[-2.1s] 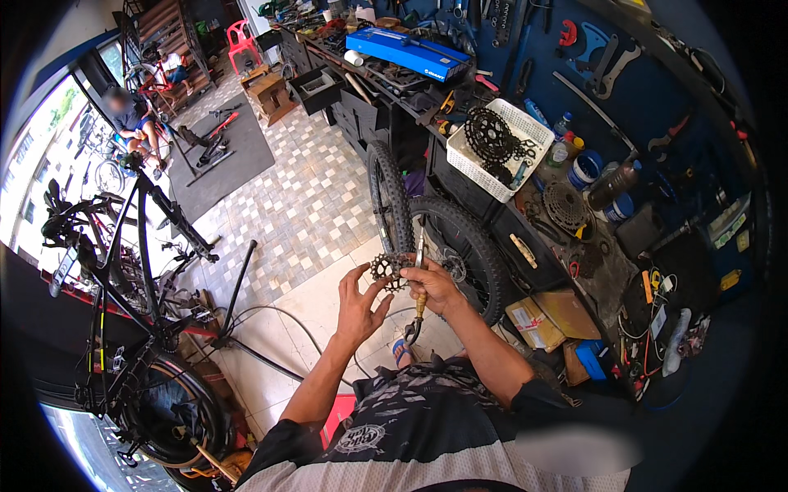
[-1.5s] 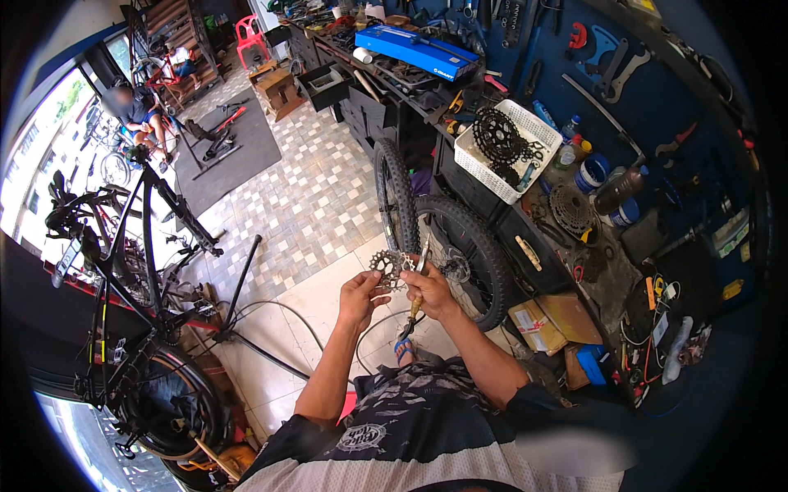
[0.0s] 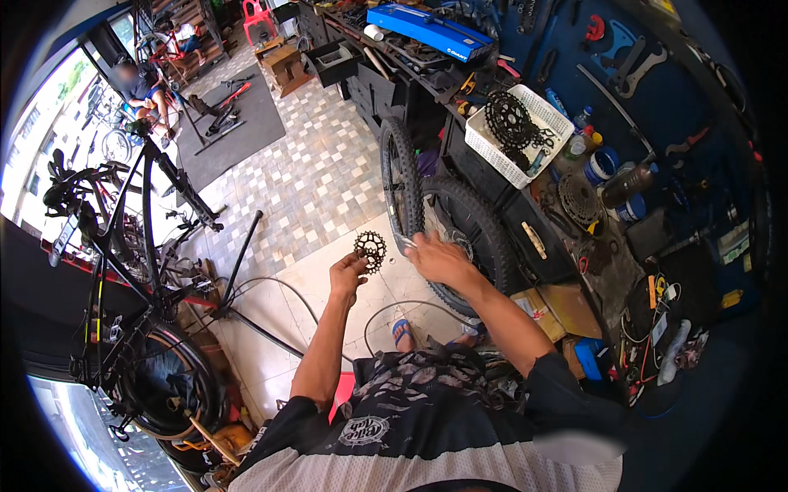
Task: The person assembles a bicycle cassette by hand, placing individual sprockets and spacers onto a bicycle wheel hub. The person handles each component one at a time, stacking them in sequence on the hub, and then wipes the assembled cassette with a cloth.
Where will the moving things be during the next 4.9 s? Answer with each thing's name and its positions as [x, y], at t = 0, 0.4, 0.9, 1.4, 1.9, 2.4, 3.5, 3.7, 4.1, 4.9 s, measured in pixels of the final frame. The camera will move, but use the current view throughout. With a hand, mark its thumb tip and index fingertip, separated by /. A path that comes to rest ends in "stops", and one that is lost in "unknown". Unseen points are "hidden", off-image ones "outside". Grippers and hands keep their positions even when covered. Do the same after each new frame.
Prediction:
metal air blow gun with hose: [411, 245] [380, 251] [379, 245] [381, 248] [387, 249] [378, 247] [384, 243] stops
left hand: [366, 260]/[364, 253] [360, 256]/[362, 248] [358, 259]/[358, 249] [357, 256]/[357, 248] [354, 255]/[355, 247] [362, 261]/[367, 251] [359, 251]/[357, 244] stops
right hand: [415, 252]/[429, 243] [387, 263]/[390, 261] [376, 251]/[378, 249] [390, 248]/[391, 248] [394, 257]/[394, 257] [378, 248]/[387, 246] [385, 256]/[392, 247] [388, 247]/[390, 247] stops

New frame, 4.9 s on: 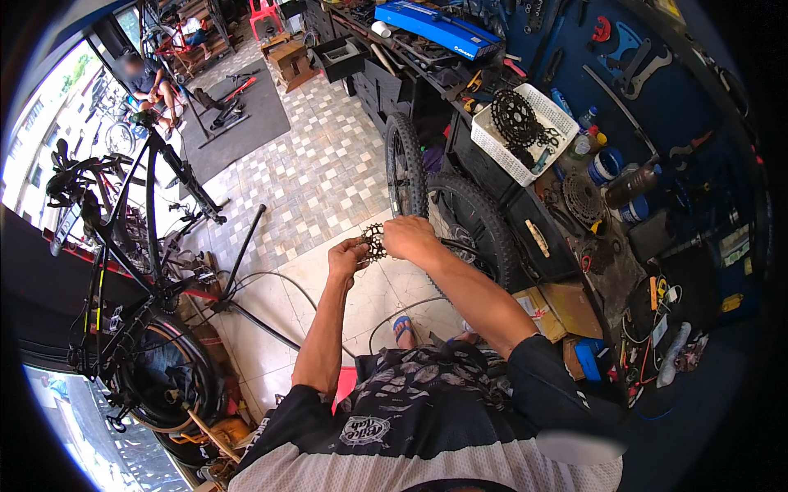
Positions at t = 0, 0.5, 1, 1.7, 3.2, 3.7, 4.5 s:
medium black cassette sprocket: [374, 242] [375, 239] [383, 249] [464, 166] [521, 156] stops
small cassette sprocket: hidden hidden hidden [616, 247] [616, 247] [600, 234] [442, 253]
metal air blow gun with hose: [388, 236] [387, 242] [401, 239] [517, 319] [568, 338] [569, 339] [479, 277]
left hand: [366, 246]/[363, 241] [367, 244]/[365, 240] [376, 250]/[376, 245] [472, 170]/[467, 163] [607, 228]/[609, 219] [602, 256]/[601, 236] [432, 253]/[433, 251]
right hand: [393, 242]/[394, 240] [392, 246]/[392, 248] [406, 249]/[407, 245] [514, 321]/[518, 323] [566, 339]/[564, 336] [566, 341]/[567, 337] [478, 285]/[483, 286]

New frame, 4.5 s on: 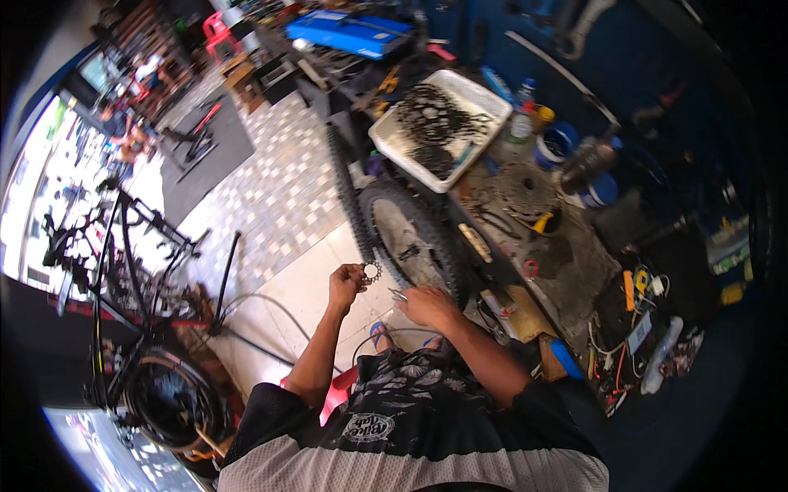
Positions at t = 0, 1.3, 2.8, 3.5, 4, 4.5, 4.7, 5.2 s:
small cassette sprocket: [371, 272] [297, 292] [284, 284] [377, 193] [414, 129] hidden hidden hidden
metal air blow gun with hose: [403, 296] [297, 290] [284, 284] [447, 324] [502, 365] [533, 334] stops
left hand: [361, 272]/[363, 269] [289, 292]/[291, 288] [282, 290]/[281, 287] [366, 192]/[367, 188] [416, 138]/[416, 134] [496, 188]/[496, 177] [526, 221]/[535, 202] [557, 279]/[558, 261]
right hand: [399, 305]/[411, 304] [300, 293]/[307, 290] [288, 291]/[295, 288] [439, 330]/[448, 328] [495, 367]/[500, 363] [527, 350]/[537, 342] [520, 343]/[526, 344] [520, 334]/[516, 330]

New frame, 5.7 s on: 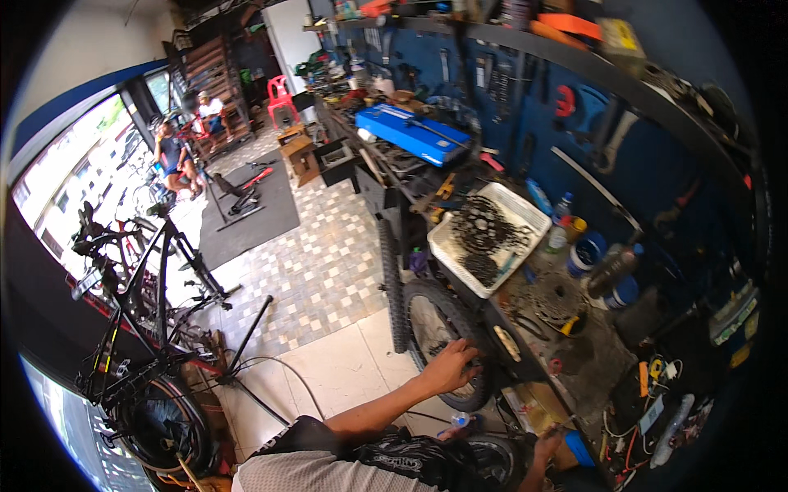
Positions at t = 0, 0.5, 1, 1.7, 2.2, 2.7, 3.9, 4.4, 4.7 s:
knobby bicycle wheel with orange hub: [392, 285] [392, 285] [392, 285] [392, 285] [392, 285] [392, 285] [360, 278] [313, 278] [340, 307]
left hand: [477, 368]/[481, 353] [322, 352]/[320, 338] [313, 363]/[310, 348] [316, 331]/[310, 320] [306, 335]/[298, 320] [300, 346]/[293, 324] [335, 264]/[328, 259] [232, 247]/[236, 247] [270, 262]/[277, 273]
right hand: [549, 427]/[556, 425] [461, 422]/[479, 420] [413, 356]/[425, 347] [427, 189]/[427, 186] [378, 232]/[386, 223] [397, 312]/[414, 298] [384, 334]/[399, 337] [372, 346]/[370, 355] [380, 383]/[381, 390]

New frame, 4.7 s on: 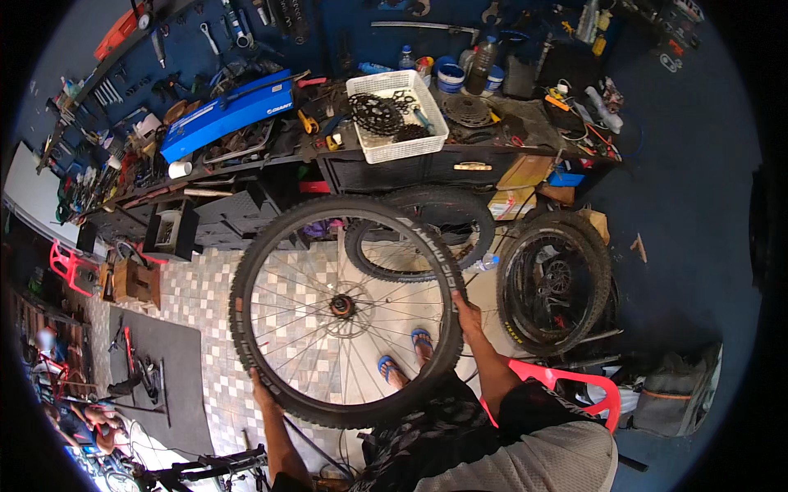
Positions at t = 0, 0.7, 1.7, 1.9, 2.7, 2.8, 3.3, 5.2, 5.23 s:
knobby bicycle wheel with orange hub: [343, 310] [425, 279] [419, 280] [420, 273] [423, 264] [424, 265] [423, 263] [423, 253] [423, 253]
black cloth: hidden hidden [295, 137] [287, 139] [278, 95] [275, 82] [285, 196] [367, 274] [367, 274]
left hand: [252, 368]/[265, 370] [318, 305]/[326, 316] [298, 132]/[286, 133] [290, 130]/[281, 137] [240, 63]/[246, 69] [225, 54]/[235, 55] [247, 192]/[262, 169] [358, 265]/[353, 269] [354, 265]/[352, 270]
right hand: [455, 292]/[454, 302] [529, 295]/[527, 303] [520, 268]/[541, 258] [507, 273]/[525, 257] [487, 232]/[499, 214] [486, 235]/[498, 218] [476, 234]/[483, 213] [464, 94]/[463, 79] [465, 94]/[464, 80]

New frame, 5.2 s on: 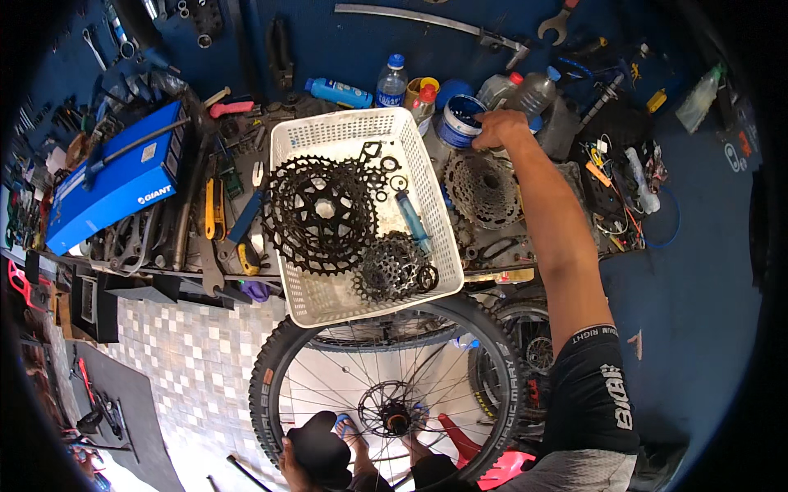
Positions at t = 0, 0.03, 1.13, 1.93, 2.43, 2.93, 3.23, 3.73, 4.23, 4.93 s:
knobby bicycle wheel with orange hub: [393, 412] [393, 411] [391, 418] [389, 422] [396, 413] [397, 416] [397, 418] [398, 424] [395, 429] [392, 431]
black cloth: [320, 448] [320, 447] [315, 472] outside [318, 488] [324, 489] [325, 491] outside stops
left hand: [308, 442]/[301, 433] [302, 442]/[299, 433] [277, 470]/[299, 455] outside/[298, 488] [283, 480]/[303, 472] [291, 481]/[308, 476] [289, 483]/[307, 478] [288, 491]/[308, 486] stops
right hand: [481, 145]/[479, 115] [481, 145]/[480, 117] [517, 353]/[505, 302] [416, 413]/[401, 397] [401, 421]/[389, 408] [411, 427]/[397, 409] [410, 430]/[399, 411] [414, 436]/[403, 417] [417, 431]/[402, 423] [427, 438]/[395, 424]

